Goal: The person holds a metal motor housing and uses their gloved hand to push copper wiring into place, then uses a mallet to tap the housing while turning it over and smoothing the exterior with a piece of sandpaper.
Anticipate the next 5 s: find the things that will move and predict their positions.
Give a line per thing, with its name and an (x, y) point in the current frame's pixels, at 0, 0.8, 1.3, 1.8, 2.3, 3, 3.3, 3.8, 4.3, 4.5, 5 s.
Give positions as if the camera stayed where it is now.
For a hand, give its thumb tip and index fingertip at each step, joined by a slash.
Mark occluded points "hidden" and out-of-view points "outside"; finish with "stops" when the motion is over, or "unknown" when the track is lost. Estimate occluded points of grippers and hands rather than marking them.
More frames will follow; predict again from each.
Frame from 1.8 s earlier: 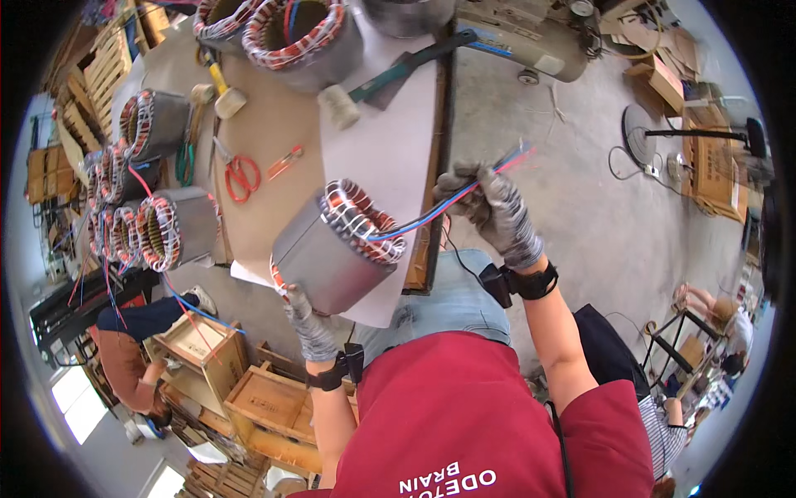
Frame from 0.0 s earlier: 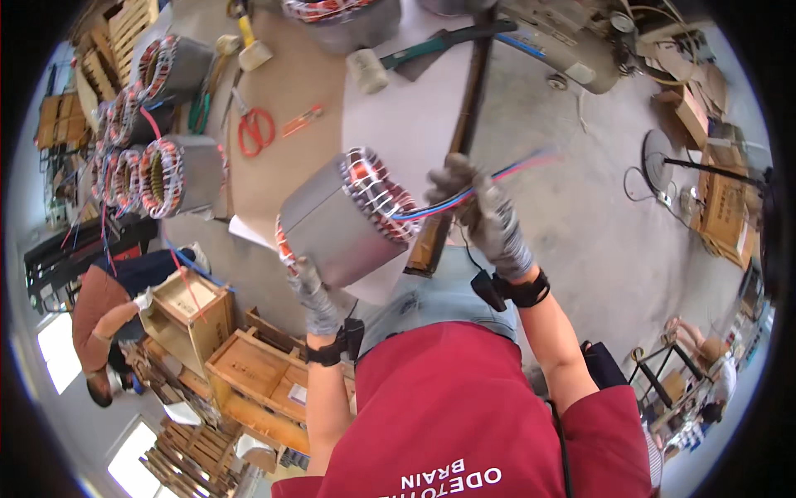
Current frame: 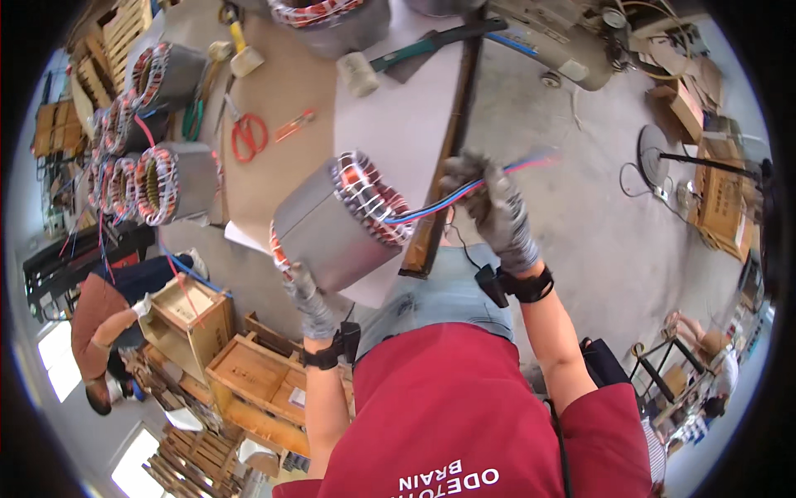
metal motor housing with copper windings: (338, 224) (346, 219) (355, 219) (348, 217) (339, 218) stops
left hand: (297, 267)/(295, 244) (284, 266)/(289, 235) (279, 264)/(281, 232) (302, 260)/(281, 234) (290, 257)/(293, 228) (288, 253)/(289, 225) (289, 254)/(292, 225) (287, 253)/(291, 226) (288, 252)/(290, 224) (288, 251)/(291, 226) (290, 253)/(296, 231)
right hand: (499, 166)/(463, 154) (518, 163)/(486, 154) (534, 164)/(517, 155) (451, 206)/(436, 199) (429, 221)/(427, 207) (423, 203)/(420, 198) (432, 215)/(421, 202) (424, 226)/(430, 218) (414, 226)/(418, 215) (410, 227)/(413, 215) (405, 224)/(413, 219)

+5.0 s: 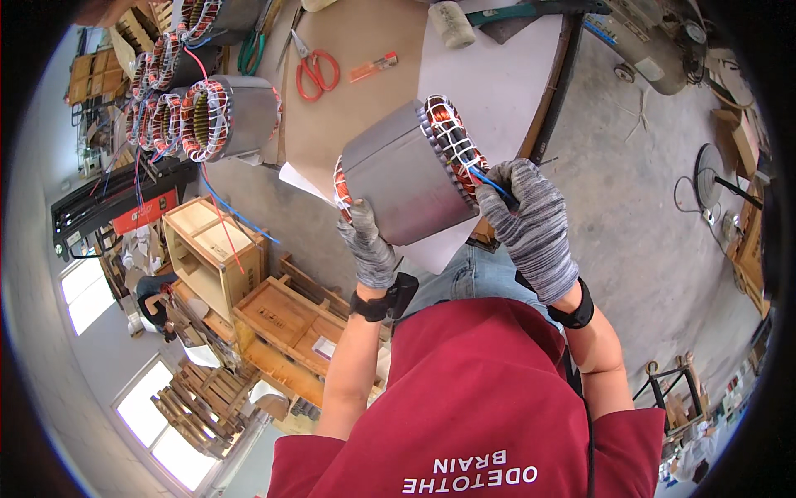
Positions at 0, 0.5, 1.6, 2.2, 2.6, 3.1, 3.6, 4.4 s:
metal motor housing with copper windings: (409, 172) (413, 175) (412, 170) (416, 191) (409, 188) (404, 164) (408, 153) (476, 143)
left hand: (353, 205)/(360, 182) (354, 212)/(362, 189) (347, 185)/(334, 162) (391, 225)/(365, 201) (409, 222)/(384, 190) (411, 170)/(403, 153) (557, 218)/(512, 151) (503, 232)/(434, 140)
right hand: (488, 192)/(495, 188) (499, 182)/(500, 178) (507, 241)/(511, 222) (485, 234)/(479, 190) (496, 222)/(492, 191) (486, 218)/(490, 172) unknown

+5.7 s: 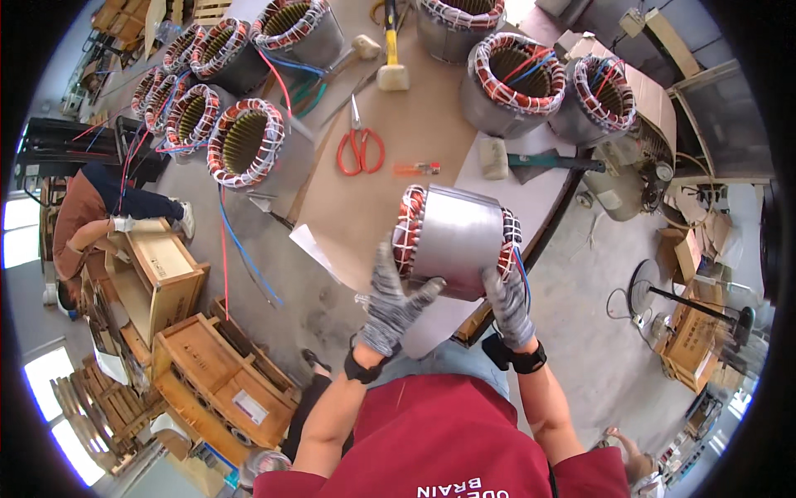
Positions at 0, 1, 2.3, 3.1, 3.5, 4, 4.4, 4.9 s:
metal motor housing with copper windings: (455, 242) (356, 195) (348, 207) stops
metal motor housing with copper windings: (512, 85) (512, 85) (512, 85) (493, 125) (478, 155) (483, 239) (476, 267) (474, 250)
left hand: (438, 285)/(387, 235) (319, 251)/(318, 235) (435, 316)/(438, 292) (538, 157)/(501, 133) (499, 172)/(471, 161) (464, 294)/(451, 269) (444, 320)/(427, 296) (420, 387)/(404, 373)
right hand: (479, 271)/(484, 240) (329, 239)/(336, 231) (551, 136)/(555, 118) (529, 99)/(531, 78) (513, 115)/(500, 96) (522, 188)/(501, 175) (518, 230)/(507, 225) (528, 214)/(509, 202)

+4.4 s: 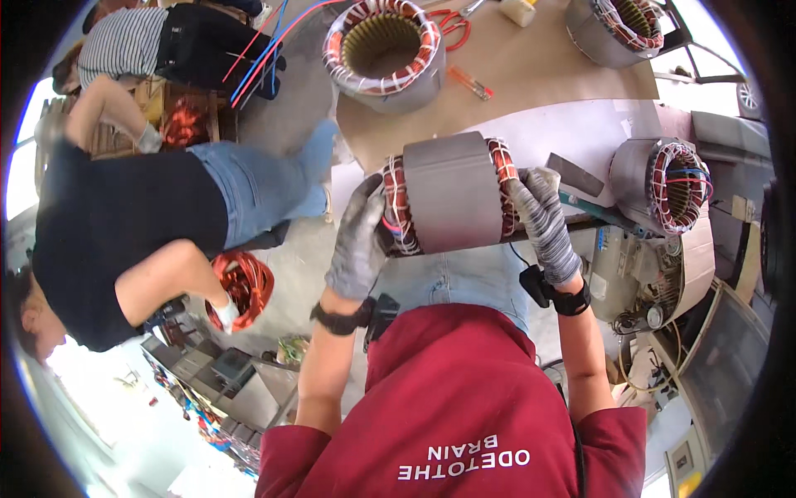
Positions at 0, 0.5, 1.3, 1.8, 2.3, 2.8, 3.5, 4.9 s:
metal motor housing with copper windings: (450, 194) (454, 188) (433, 178) (443, 207) (425, 193) (452, 199) (453, 207) (456, 179)
left hand: (384, 202)/(389, 175) (319, 246)/(317, 221) (383, 254)/(363, 221) (373, 283)/(364, 249) (378, 288)/(352, 250) (348, 260)/(352, 237) (355, 279)/(363, 251) (350, 218)/(339, 202)
right hand: (509, 194)/(504, 183) (529, 198)/(522, 170) (479, 244)/(488, 206) (471, 282)/(485, 240) (471, 266)/(481, 220) (480, 289)/(484, 242) (478, 300)/(486, 247) (482, 262)/(492, 221)

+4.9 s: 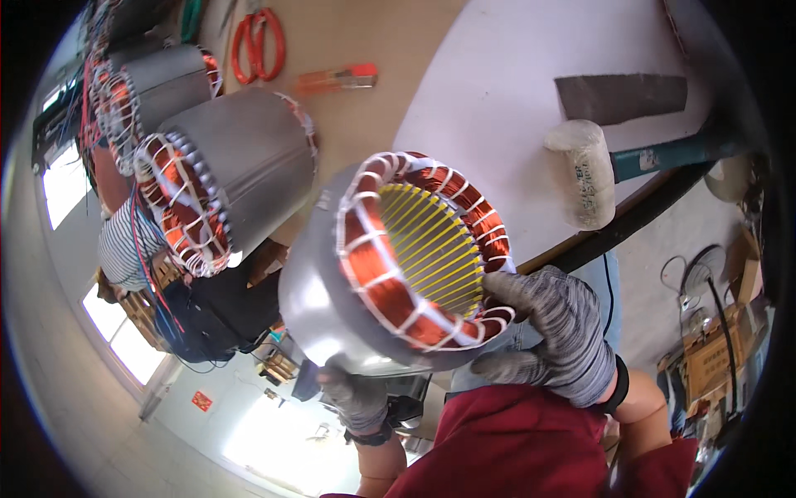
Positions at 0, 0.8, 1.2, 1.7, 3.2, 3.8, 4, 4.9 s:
metal motor housing with copper windings: (396, 265) (471, 293) (437, 322) (412, 267) (391, 276) (395, 263) stops
dark piece of sandpaper: (619, 97) (619, 97) (619, 97) (570, 80) (446, 245) (447, 265) (444, 268) (438, 289)
left hand: (311, 377)/(324, 321) (448, 349)/(446, 330) (375, 324)/(401, 293) (375, 314)/(393, 286) (345, 292)/(386, 272) (353, 280)/(391, 268) (359, 283)/(399, 274) (364, 285)/(407, 279)
right hand: (485, 368)/(491, 287) (560, 316)/(546, 298) (526, 344)/(514, 287) (586, 106)/(566, 88) (469, 305)/(414, 295) (417, 307)/(394, 292) (407, 311)/(389, 287) (394, 318)/(379, 296)

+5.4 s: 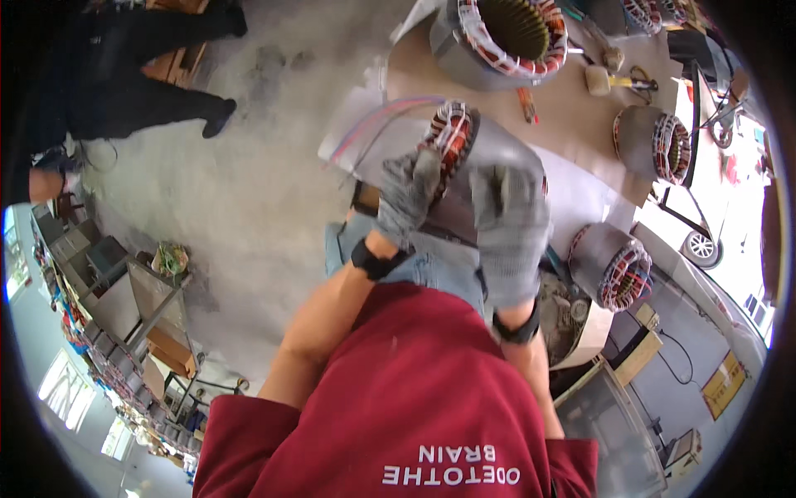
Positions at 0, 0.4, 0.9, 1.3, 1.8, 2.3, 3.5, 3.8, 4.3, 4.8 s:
metal motor housing with copper windings: (483, 172) (482, 173) (482, 171) (478, 173) (478, 180) (468, 184) (459, 178) (457, 178) (461, 179) (475, 180)
dark piece of sandpaper: (479, 203) (469, 201) (457, 200) (469, 162) (491, 178) (494, 200) (494, 209) (489, 216) (509, 194) (486, 190)
left hand: (438, 162)/(427, 172) (430, 159)/(428, 181) (427, 153)/(427, 175) (427, 159)/(423, 179) (409, 169)/(409, 178) (407, 160)/(404, 149) (389, 156)/(394, 153) (390, 159)/(391, 140) (403, 168)/(398, 163) (413, 156)/(416, 183)
right hand: (484, 173)/(495, 168) (474, 184)/(484, 177) (472, 192)/(478, 185) (475, 180)/(493, 176) (498, 192)/(512, 187) (508, 198)/(523, 195) (507, 212)/(519, 210) (501, 216)/(511, 215) (519, 208)/(532, 204) (495, 195)/(499, 183)

